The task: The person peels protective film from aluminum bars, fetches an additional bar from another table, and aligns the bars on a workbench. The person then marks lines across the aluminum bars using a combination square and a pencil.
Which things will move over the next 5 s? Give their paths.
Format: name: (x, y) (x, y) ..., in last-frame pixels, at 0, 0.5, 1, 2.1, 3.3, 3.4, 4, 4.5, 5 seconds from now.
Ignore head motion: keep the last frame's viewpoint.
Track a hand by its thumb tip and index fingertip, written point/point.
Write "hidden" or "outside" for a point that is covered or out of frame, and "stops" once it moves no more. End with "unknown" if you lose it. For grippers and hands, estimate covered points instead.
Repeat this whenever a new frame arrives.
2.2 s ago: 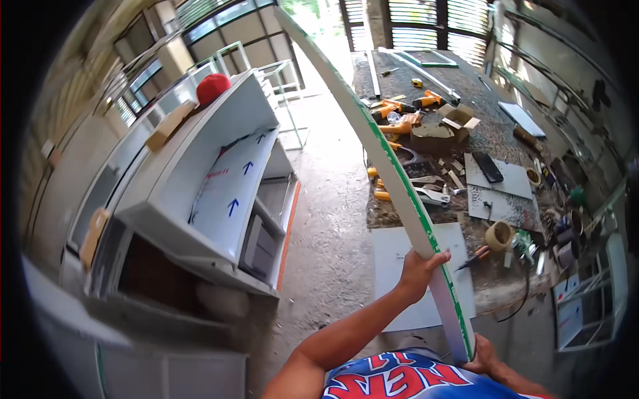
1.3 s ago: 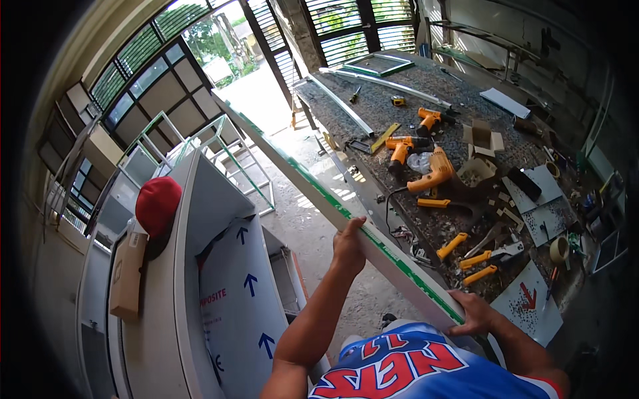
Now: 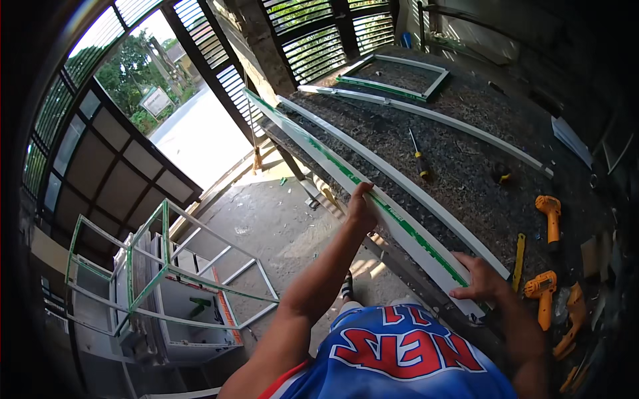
aluminum bars with green printed film: (367, 197) (360, 181) (356, 183) (349, 207) stops
white aluminum bar: hidden (353, 164) (350, 162) (364, 151) (352, 148) (352, 147) (369, 158) (395, 182) (407, 177)
white aluminum bar: (389, 168) (389, 168) (389, 168) (360, 135) (350, 131) (350, 131) (369, 143) (400, 167) (417, 168)
left hand: (371, 185)/(377, 187) (364, 186)/(370, 195) (356, 193)/(362, 176) (360, 159)/(370, 147) (347, 138)/(353, 132) (344, 142)/(351, 132) (342, 149)/(352, 133) (357, 152)/(368, 133) (399, 190)/(411, 175)
right hand: (453, 298)/(450, 256) (443, 263)/(453, 247) (445, 236)/(462, 233) (474, 243)/(486, 241) (456, 219)/(464, 213) (452, 218)/(459, 210) (455, 239)/(474, 221) (492, 272)/(505, 273) (487, 259)/(492, 261)

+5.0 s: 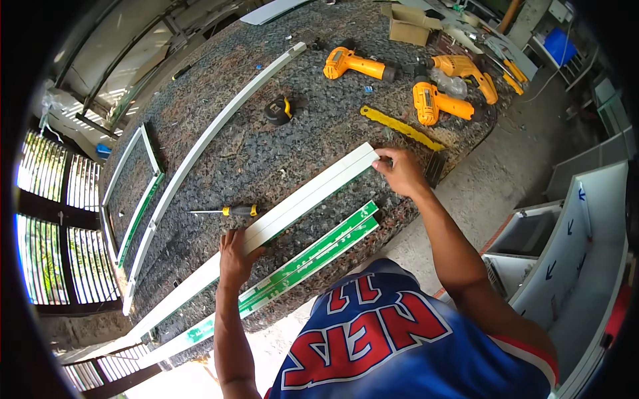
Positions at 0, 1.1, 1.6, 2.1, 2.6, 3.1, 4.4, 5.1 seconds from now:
white aluminum bar: (250, 240) (249, 245) (250, 244) (249, 244) (254, 243) (259, 240) (246, 244) (222, 262)
white aluminum bar: (245, 232) (241, 239) (242, 238) (241, 238) (246, 238) (251, 235) (239, 237) (209, 262)
yellow-bladed combination square: (409, 132) (407, 135) (428, 113) (420, 137) (412, 138) (412, 140) (303, 168) (323, 161)
left hand: (263, 251)/(247, 230) (262, 253)/(239, 236) (263, 250)/(241, 236) (263, 250)/(240, 235) (263, 251)/(242, 235) (264, 248)/(246, 229) (277, 235)/(254, 213) (287, 227)/(264, 206)
right hand: (374, 163)/(377, 155) (425, 153)/(429, 135) (439, 144)/(441, 140) (401, 145)/(395, 142) (392, 150)/(384, 149) (392, 151)/(385, 150) (312, 176)/(314, 179) (375, 164)/(354, 140)

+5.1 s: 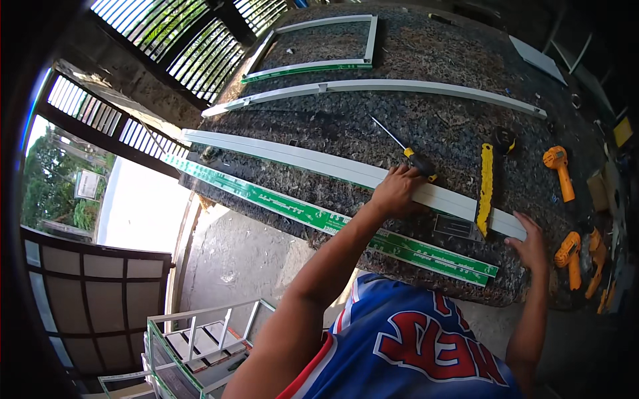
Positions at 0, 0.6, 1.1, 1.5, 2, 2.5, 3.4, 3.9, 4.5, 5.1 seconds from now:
white aluminum bar: (344, 174) (405, 188) (410, 191) stops
white aluminum bar: (347, 165) (406, 179) (411, 181) stops
yellow-bladed combination square: (485, 199) (466, 195) (481, 195) (484, 198) stops
left hand: (423, 211)/(425, 179) (447, 236)/(459, 196) (473, 244)/(492, 216) (462, 239)/(489, 218) (472, 245)/(498, 219) (473, 248)/(498, 220) (472, 249)/(498, 222) (469, 246)/(497, 222) unknown
right hand: (509, 243)/(516, 213) (500, 238)/(509, 212) stops

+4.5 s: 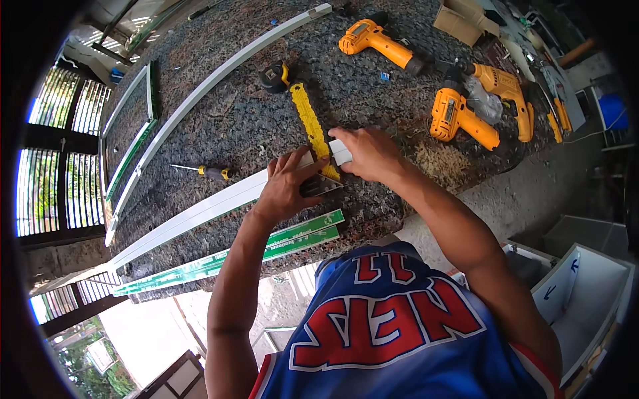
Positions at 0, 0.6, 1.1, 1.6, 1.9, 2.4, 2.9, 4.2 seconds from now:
short yellow pencil: hidden hidden hidden (389, 151) (371, 134) (339, 146) (339, 146) (342, 159)
right hand: (347, 165)/(334, 132) (349, 165)/(337, 132) (399, 160)/(393, 159) (383, 155)/(376, 150) (370, 139)/(366, 132) (345, 150)/(343, 142) (344, 151)/(342, 144) (353, 167)/(349, 158)

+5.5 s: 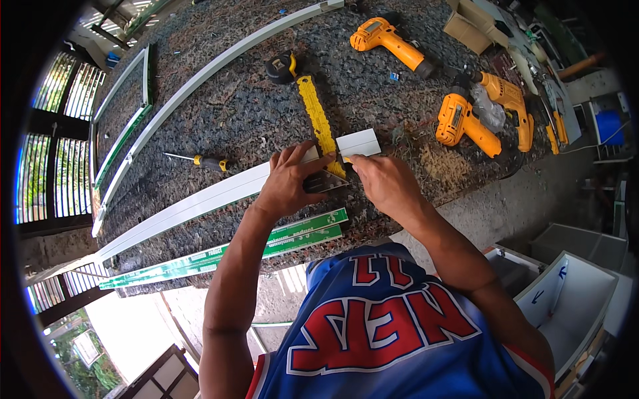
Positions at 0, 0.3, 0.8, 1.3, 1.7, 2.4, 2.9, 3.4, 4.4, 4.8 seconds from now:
white aluminum bar: (220, 198) (220, 198) (220, 198) (220, 198) (208, 202) (206, 202) (207, 200) (207, 200) (205, 202) (192, 209)
white aluminum bar: (216, 189) (216, 189) (216, 189) (216, 189) (203, 193) (201, 194) (202, 192) (202, 192) (200, 193) (188, 200)
yellow-bladed combination square: (323, 133) (323, 133) (321, 133) (325, 130) (325, 129) (320, 129) (321, 129) (321, 129) (296, 143) (192, 183)
short yellow pencil: (347, 159) (368, 146) (391, 133) (382, 128) hidden hidden hidden hidden hidden hidden
right hand: (361, 171)/(357, 166) (379, 151)/(373, 143) (399, 134)/(401, 132) (375, 149)/(370, 114) (357, 153)/(341, 123) (352, 153)/(339, 123) (353, 152)/(339, 125) (351, 153)/(340, 126) (356, 156)/(344, 124) (374, 157)/(359, 119)

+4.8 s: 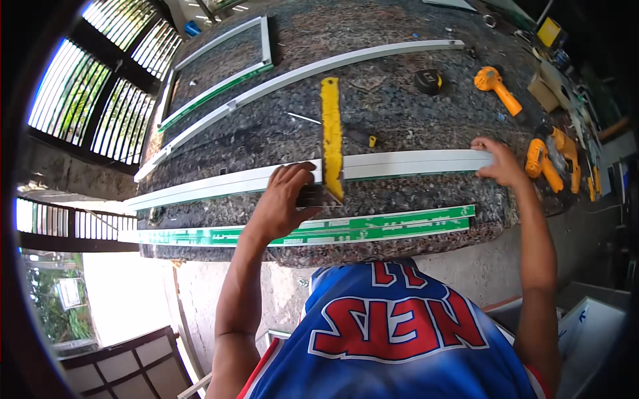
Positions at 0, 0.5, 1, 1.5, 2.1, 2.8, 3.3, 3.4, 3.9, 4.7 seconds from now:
white aluminum bar: (305, 177) (286, 180) (278, 181) (278, 178) (249, 183) (233, 189) stops
white aluminum bar: (304, 166) (285, 170) (276, 171) (276, 168) (247, 174) (231, 181) stops
yellow-bladed combination square: (332, 145) (256, 169) (263, 163) (263, 162) (269, 164) (206, 178) (199, 179) stops
left hand: (313, 209)/(307, 185) (247, 215)/(240, 197) (259, 212)/(262, 174) (255, 209)/(265, 171) (273, 206)/(274, 173) (202, 220)/(206, 186) (196, 220)/(198, 188) stops
right hand: (479, 174)/(473, 142) (483, 174)/(476, 143) (484, 172)/(475, 141) (481, 172)/(474, 139) (305, 187)/(294, 155) (309, 190)/(302, 157) stops

